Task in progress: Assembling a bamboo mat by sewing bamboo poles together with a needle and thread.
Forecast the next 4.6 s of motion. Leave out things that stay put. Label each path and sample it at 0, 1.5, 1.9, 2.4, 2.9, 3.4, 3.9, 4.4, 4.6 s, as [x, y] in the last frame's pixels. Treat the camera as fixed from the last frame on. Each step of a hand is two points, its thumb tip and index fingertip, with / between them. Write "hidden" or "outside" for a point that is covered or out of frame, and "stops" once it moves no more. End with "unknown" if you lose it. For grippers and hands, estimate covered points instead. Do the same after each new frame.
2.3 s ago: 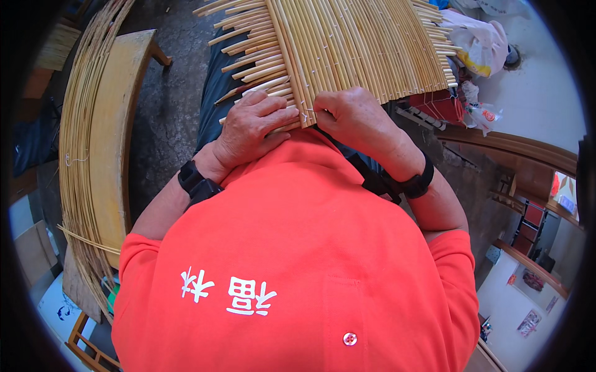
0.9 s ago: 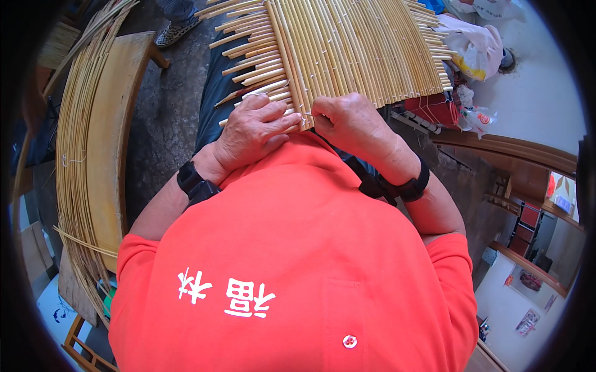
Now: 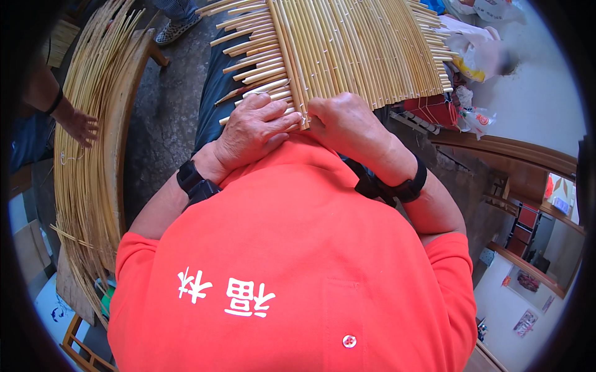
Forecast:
bamboo pole mat: [337, 48] [332, 44] [329, 43] [330, 43] [327, 44] [326, 47] [321, 49] stops
white sewing thread: [304, 114] [307, 113] [308, 114] [312, 113] [314, 116] [321, 118] stops
left hand: [283, 137]/[299, 118] [283, 138]/[289, 125] [231, 99]/[223, 101] [248, 104]/[279, 121] [279, 115]/[300, 116] [285, 120]/[304, 121] [292, 124]/[303, 127] stops
right hand: [307, 125]/[319, 119] [319, 112]/[323, 111] [322, 113]/[325, 113] [327, 113]/[326, 109] [324, 116]/[331, 118] [334, 119]/[337, 118] [335, 121]/[341, 120] [333, 119]/[339, 119] [331, 118]/[338, 120]

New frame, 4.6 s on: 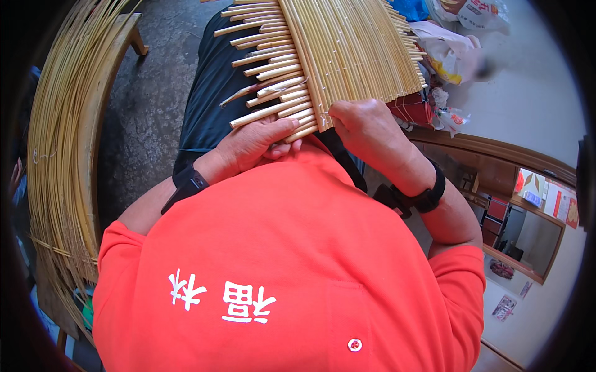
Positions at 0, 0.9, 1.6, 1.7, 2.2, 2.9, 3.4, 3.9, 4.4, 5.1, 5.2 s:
left hand: [298, 120]/[304, 122] [298, 119]/[302, 127] [297, 119]/[302, 127] [297, 119]/[302, 126] [296, 120]/[302, 124] [299, 118]/[301, 134] [304, 118]/[307, 132] [305, 120]/[311, 125] [304, 120]/[309, 128] [297, 120]/[304, 124] [297, 120]/[303, 128]
right hand: [333, 116]/[339, 118] [336, 120]/[339, 117] [332, 117]/[337, 118] [331, 116]/[335, 118] [326, 121]/[331, 117] [337, 122]/[337, 118] [340, 125]/[339, 119] [342, 124]/[340, 119] [328, 123]/[330, 120] [317, 130]/[324, 126] [315, 129]/[322, 125]

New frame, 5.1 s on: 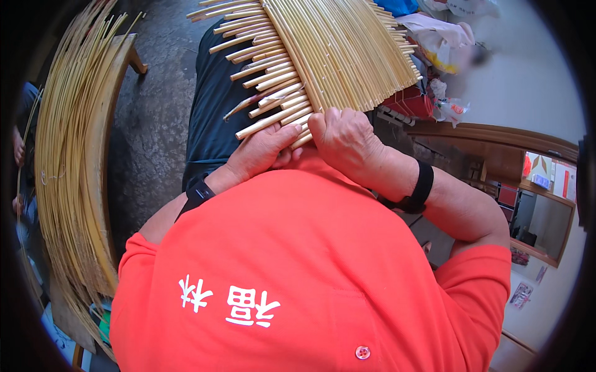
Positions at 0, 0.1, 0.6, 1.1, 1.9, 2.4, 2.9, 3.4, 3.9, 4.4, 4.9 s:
bamboo pole mat: [317, 54] [316, 56] [311, 52] [330, 38] [372, 46] [360, 33] outside outside outside outside outside
white sewing thread: hidden hidden hidden [375, 107] [380, 102] [357, 79] outside outside outside outside outside
left hand: [298, 126]/[305, 128] [298, 125]/[305, 132] [299, 121]/[304, 132] [290, 89]/[300, 113] [288, 129]/[280, 51] [280, 63]/[297, 38] outside outside outside outside [197, 14]/outside
right hand: [319, 133]/[324, 129] [317, 133]/[323, 128] [302, 131]/[310, 123] [387, 74]/[401, 41] [359, 131]/[360, 121] [363, 138]/[367, 124] [379, 117]/[389, 101] outside outside outside [270, 49]/[265, 29]

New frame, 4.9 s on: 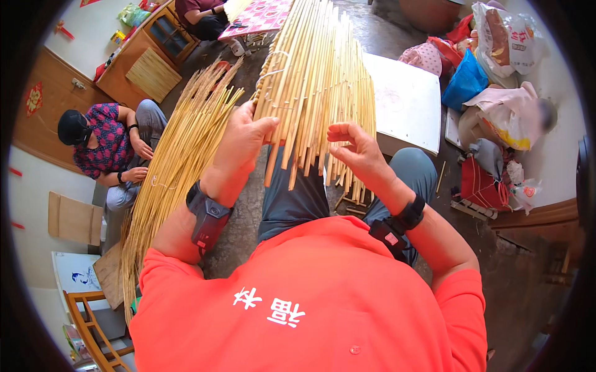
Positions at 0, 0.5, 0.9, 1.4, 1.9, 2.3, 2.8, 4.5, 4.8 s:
bamboo pole mat: [317, 88] [354, 116] [346, 108] [338, 113] [339, 114] [344, 123] [328, 115] [341, 103] [342, 101]
white sewing thread: [277, 63] [292, 101] [270, 104] [261, 111] [272, 112] [281, 113] [277, 112] hidden hidden
metal sewing needle: [332, 142] [461, 171] [479, 196] [507, 188] hidden hidden hidden hidden hidden
left hand: [274, 119]/[277, 105] [259, 154]/[261, 144] [250, 156]/[246, 141] [244, 161]/[239, 146] [251, 166]/[249, 156] [277, 164]/[275, 150] [282, 167]/[282, 147] [288, 146]/[274, 134] [289, 145]/[276, 134]
right hand: [333, 147]/[330, 130] [460, 177]/[466, 170] [484, 197]/[485, 195] [508, 191]/[510, 188] [504, 176]/[507, 171] [424, 149]/[423, 136] [291, 167]/[297, 150] [284, 152]/[284, 144] [280, 156]/[280, 147]

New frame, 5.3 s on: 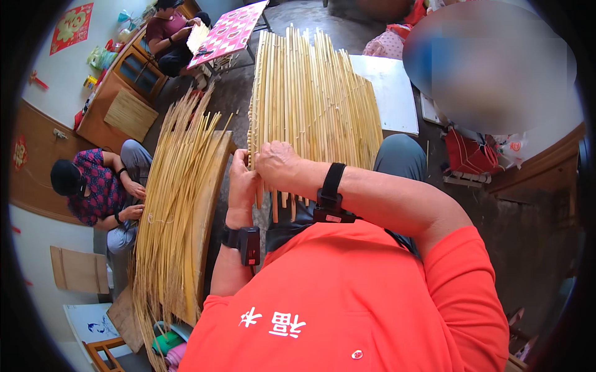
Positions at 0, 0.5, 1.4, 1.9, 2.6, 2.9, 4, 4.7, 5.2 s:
bamboo pole mat: [312, 107] [317, 103] [312, 120] [315, 121] [318, 126] [318, 123] [350, 68] [354, 111] [353, 111]
white sewing thread: hidden hidden [299, 162] [309, 165] [328, 169] [332, 173] [269, 97] hidden hidden
left hand: [265, 158]/[257, 153] [279, 169]/[259, 153] [273, 173]/[261, 157] [274, 173]/[267, 161] [278, 174]/[273, 163] [277, 176]/[274, 165] [322, 102]/[326, 93] [347, 157]/[344, 152] [305, 127]/[298, 129]
right hand: [268, 178]/[265, 163] [268, 169]/[267, 160] [334, 157]/[334, 151] [268, 145]/[270, 151] [379, 170]/[382, 168] [375, 188]/[379, 183] [475, 190]/[475, 183] [472, 198]/[476, 191] [468, 194]/[471, 184]

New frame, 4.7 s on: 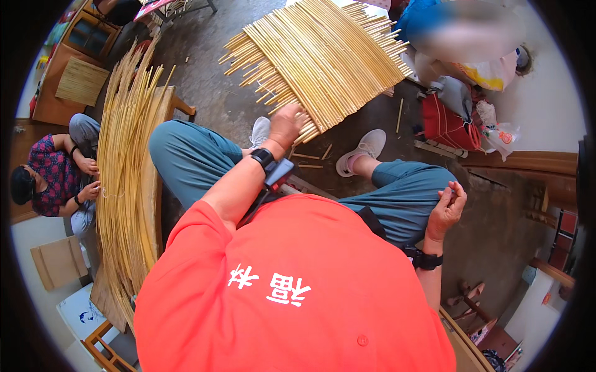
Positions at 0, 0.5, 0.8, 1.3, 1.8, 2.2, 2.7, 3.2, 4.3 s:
bamboo pole mat: [317, 63] [315, 64] [315, 64] [315, 64] [315, 64] [315, 64] [323, 64] [334, 50] [284, 27]
left hand: [304, 117]/[301, 110] [257, 79]/[250, 81] [259, 80]/[254, 83] [242, 106]/[240, 108] [271, 179]/[272, 177] [273, 159]/[272, 156] [300, 153]/[302, 127] [294, 102]/[306, 90] [178, 56]/[193, 51]
right hand: [448, 188]/[453, 181] [444, 184]/[450, 174] [441, 183]/[449, 173] [441, 181]/[449, 174] [442, 182]/[450, 175] [444, 185]/[451, 178] [446, 184]/[451, 178] [444, 190]/[455, 176] [226, 59]/[239, 53]

